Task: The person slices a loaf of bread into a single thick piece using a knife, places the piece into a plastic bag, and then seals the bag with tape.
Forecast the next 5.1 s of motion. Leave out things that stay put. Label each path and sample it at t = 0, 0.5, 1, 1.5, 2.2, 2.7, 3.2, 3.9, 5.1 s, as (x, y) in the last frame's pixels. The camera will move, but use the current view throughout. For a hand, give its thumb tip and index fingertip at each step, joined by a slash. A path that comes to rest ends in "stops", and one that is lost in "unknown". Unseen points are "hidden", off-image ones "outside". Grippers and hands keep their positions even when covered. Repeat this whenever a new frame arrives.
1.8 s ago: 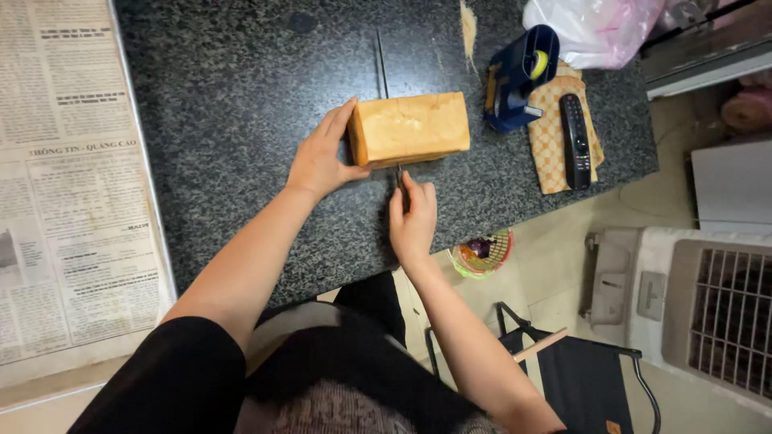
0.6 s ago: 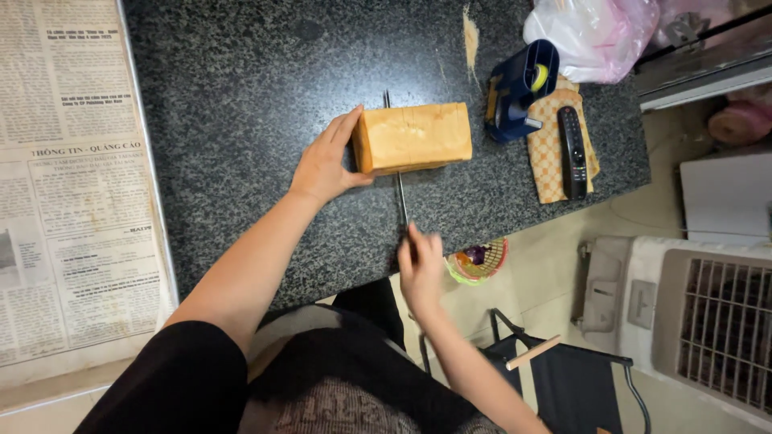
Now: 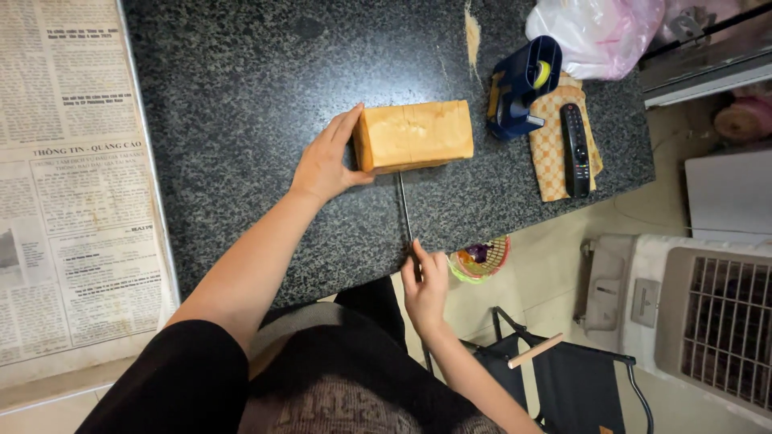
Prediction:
long bread knife with dark handle: (403, 195) (404, 133) (407, 146) (403, 166) (403, 168) (394, 129) (391, 132) (397, 151) (401, 191)
left hand: (371, 183)/(358, 104) (370, 178)/(357, 100) (380, 129)/(345, 108) (385, 122)/(341, 99) (384, 122)/(344, 99) (379, 120)/(343, 96) (374, 119)/(345, 96) stops
right hand: (407, 261)/(414, 242) (404, 210)/(413, 192) (409, 228)/(420, 207) (411, 245)/(419, 223) (410, 246)/(418, 224) (400, 207)/(411, 182) (398, 206)/(408, 184) (402, 228)/(413, 208) (404, 269)/(414, 247)

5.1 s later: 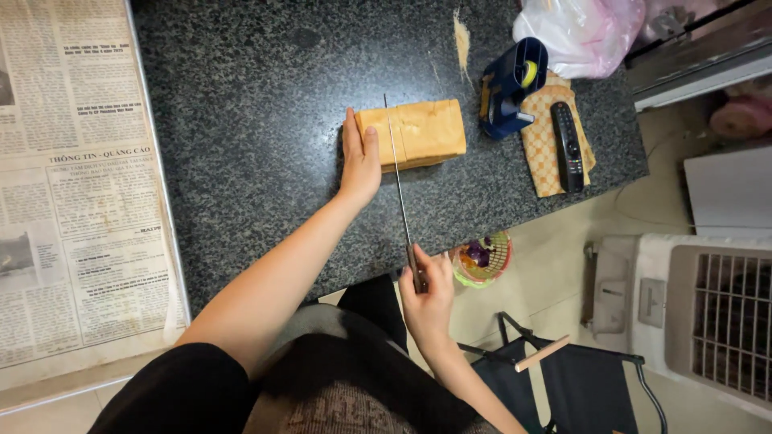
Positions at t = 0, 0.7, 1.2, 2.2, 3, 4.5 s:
long bread knife with dark handle: (401, 193) (399, 192) (393, 161) (395, 170) (391, 147) (386, 129)
right hand: (406, 268)/(415, 246) (403, 265)/(413, 244) (399, 235)/(408, 213) (400, 245)/(409, 224) (398, 220)/(405, 198) (390, 201)/(400, 181)

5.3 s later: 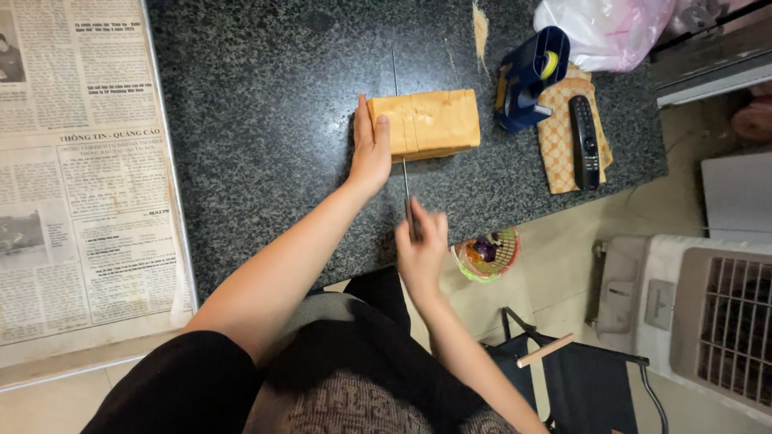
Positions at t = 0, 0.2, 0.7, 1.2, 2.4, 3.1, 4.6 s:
long bread knife with dark handle: (402, 148) (406, 186) (403, 160) (400, 123) (401, 139) (399, 136) (396, 115)
right hand: (404, 222)/(414, 200) (408, 257)/(419, 236) (407, 235)/(416, 214) (402, 198)/(413, 177) (401, 209)/(412, 193) (402, 207)/(411, 189) (398, 189)/(407, 169)

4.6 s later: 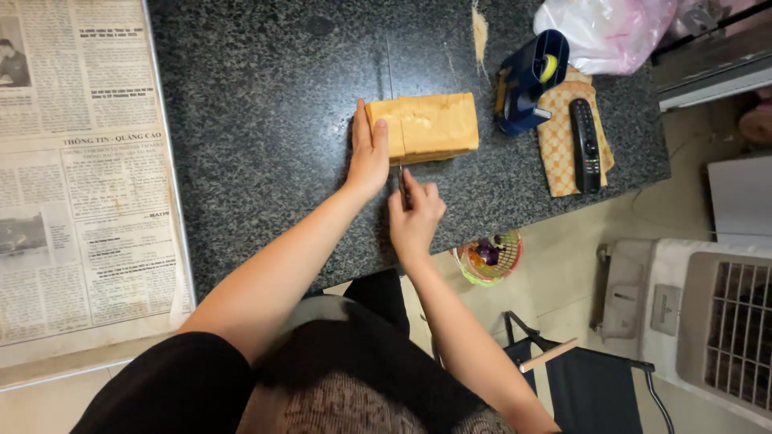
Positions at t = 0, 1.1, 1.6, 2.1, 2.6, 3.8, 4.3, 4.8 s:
long bread knife with dark handle: (396, 122) (399, 178) (399, 193) (394, 135) (398, 142) (403, 177) (392, 113) (391, 127)
right hand: (397, 195)/(406, 175) (401, 248)/(407, 226) (401, 258)/(407, 237) (395, 205)/(404, 183) (403, 225)/(412, 199) (406, 258)/(415, 232) (393, 192)/(403, 164) (395, 209)/(403, 181)

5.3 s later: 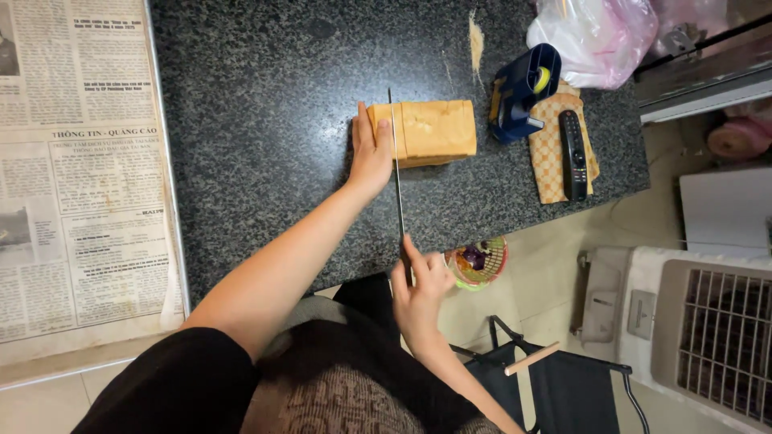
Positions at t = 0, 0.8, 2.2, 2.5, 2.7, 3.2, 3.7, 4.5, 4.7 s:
long bread knife with dark handle: (398, 187) (395, 171) (393, 158) (394, 151) (397, 196) (392, 165) (390, 120) (391, 150) (396, 192)
left hand: (384, 121)/(358, 103) (382, 119)/(359, 103) (381, 117)/(359, 101) (380, 117)/(358, 102) (382, 120)/(359, 103) (380, 117)/(359, 99) (380, 116)/(359, 100) (364, 113)/(357, 101) (371, 153)/(350, 106)
right hand: (398, 264)/(407, 239) (396, 246)/(404, 223) (392, 232)/(399, 208) (394, 225)/(401, 203) (399, 266)/(407, 244) (393, 239)/(401, 216) (390, 194)/(397, 170) (393, 222)/(399, 199) (397, 263)/(406, 240)

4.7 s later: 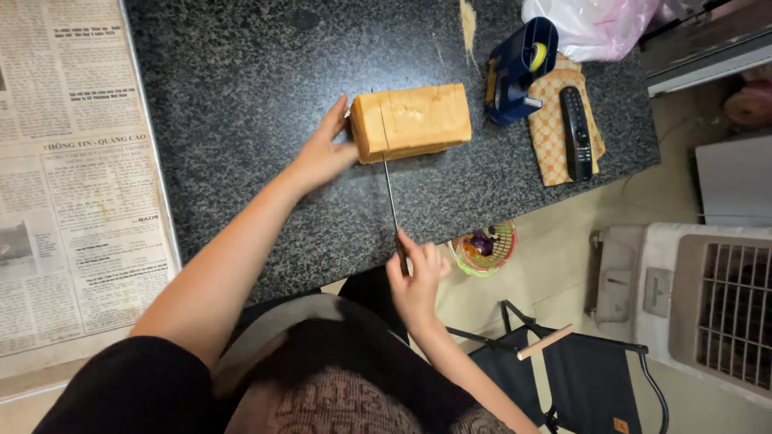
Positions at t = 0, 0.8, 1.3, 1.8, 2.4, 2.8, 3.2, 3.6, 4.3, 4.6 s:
long bread knife with dark handle: (390, 184) (388, 178) (387, 174) (381, 120) (377, 125) (390, 194) (379, 136) (382, 167) (391, 119) (387, 136)
left hand: (363, 146)/(340, 97) (366, 170)/(355, 101) (364, 171)/(355, 102) (366, 171)/(357, 103) (366, 170)/(356, 106) (368, 169)/(354, 106) (366, 169)/(354, 106) (364, 168)/(352, 107) (369, 157)/(343, 111) (371, 112)/(348, 93)
right hand: (393, 257)/(401, 234) (392, 249)/(399, 226) (392, 247)/(397, 224) (383, 194)/(391, 170) (382, 196)/(387, 173) (395, 263)/(401, 240) (385, 208)/(390, 184) (386, 234)/(391, 210) (395, 206)/(404, 179) (396, 217)/(402, 190)

